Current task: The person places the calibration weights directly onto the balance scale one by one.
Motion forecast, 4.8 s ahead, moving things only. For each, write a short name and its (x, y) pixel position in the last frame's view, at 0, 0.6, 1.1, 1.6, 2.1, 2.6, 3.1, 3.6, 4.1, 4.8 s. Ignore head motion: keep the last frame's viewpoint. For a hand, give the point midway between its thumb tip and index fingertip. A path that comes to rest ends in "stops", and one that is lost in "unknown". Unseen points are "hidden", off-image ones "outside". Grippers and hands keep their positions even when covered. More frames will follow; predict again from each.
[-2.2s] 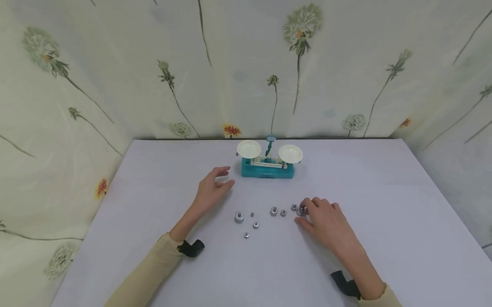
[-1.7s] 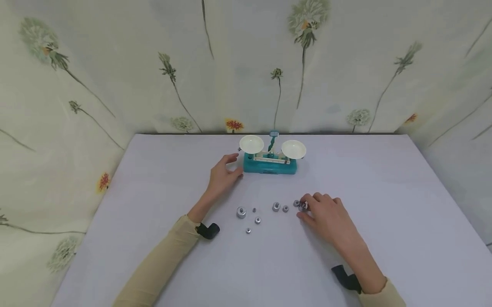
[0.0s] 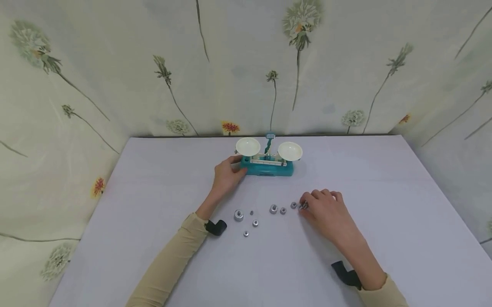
medium silver calibration weight: (304, 206) (306, 194) (305, 185) (301, 176) (295, 164) (292, 154) (290, 152) stops
right hand: (309, 207) (312, 197) (311, 189) (306, 179) (300, 167) (297, 156) (295, 155) (293, 151) (294, 150) (297, 148)

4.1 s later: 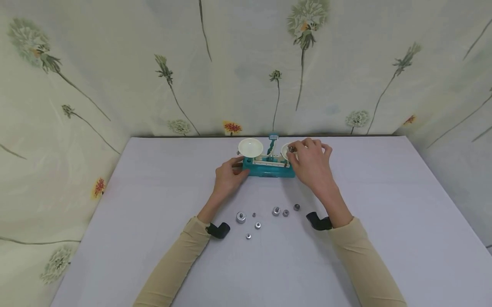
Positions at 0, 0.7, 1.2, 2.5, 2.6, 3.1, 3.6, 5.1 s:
right hand: (298, 151) (300, 150) (305, 156) (312, 190) (312, 191) (309, 198) (303, 202) (303, 205)

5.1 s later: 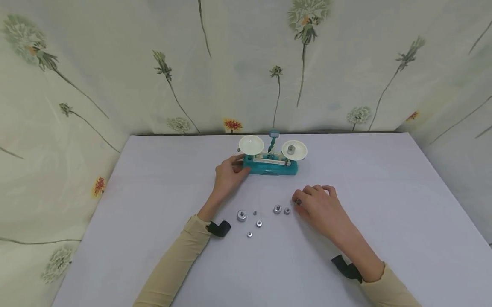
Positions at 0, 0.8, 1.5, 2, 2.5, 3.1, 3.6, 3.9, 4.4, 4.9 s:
small silver calibration weight: (298, 201) (299, 191) (298, 170) (300, 155) stops
right hand: (304, 203) (305, 194) (303, 172) (305, 159) (307, 154) (306, 153) (306, 151) (307, 152) (307, 152) (308, 156)

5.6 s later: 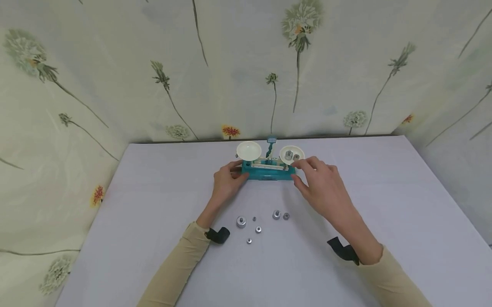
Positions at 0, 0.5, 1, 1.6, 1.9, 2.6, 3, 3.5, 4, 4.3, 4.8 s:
right hand: (302, 172) (298, 182) (294, 194) (285, 207) (283, 211) (283, 214) (282, 215) (282, 215) (283, 214) (283, 213) (284, 209)

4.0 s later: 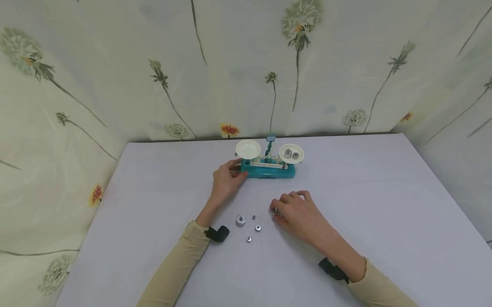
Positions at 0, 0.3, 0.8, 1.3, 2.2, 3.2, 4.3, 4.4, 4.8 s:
medium silver calibration weight: (276, 211) (276, 211) (277, 206) (278, 199) (285, 175) (289, 159) stops
right hand: (283, 213) (282, 212) (283, 208) (284, 202) (291, 179) (294, 161) (296, 157) (296, 158) (296, 165)

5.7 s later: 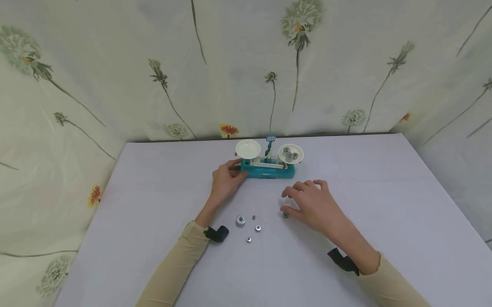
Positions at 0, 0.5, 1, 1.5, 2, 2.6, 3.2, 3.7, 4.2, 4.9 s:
small silver calibration weight: (285, 214) (285, 214) (286, 214) (286, 212) (285, 206) (285, 194) (291, 179) (292, 169) (295, 161) (296, 156)
right hand: (292, 202) (292, 215) (293, 216) (294, 213) (292, 208) (293, 196) (298, 182) (299, 172) (301, 164) (304, 159)

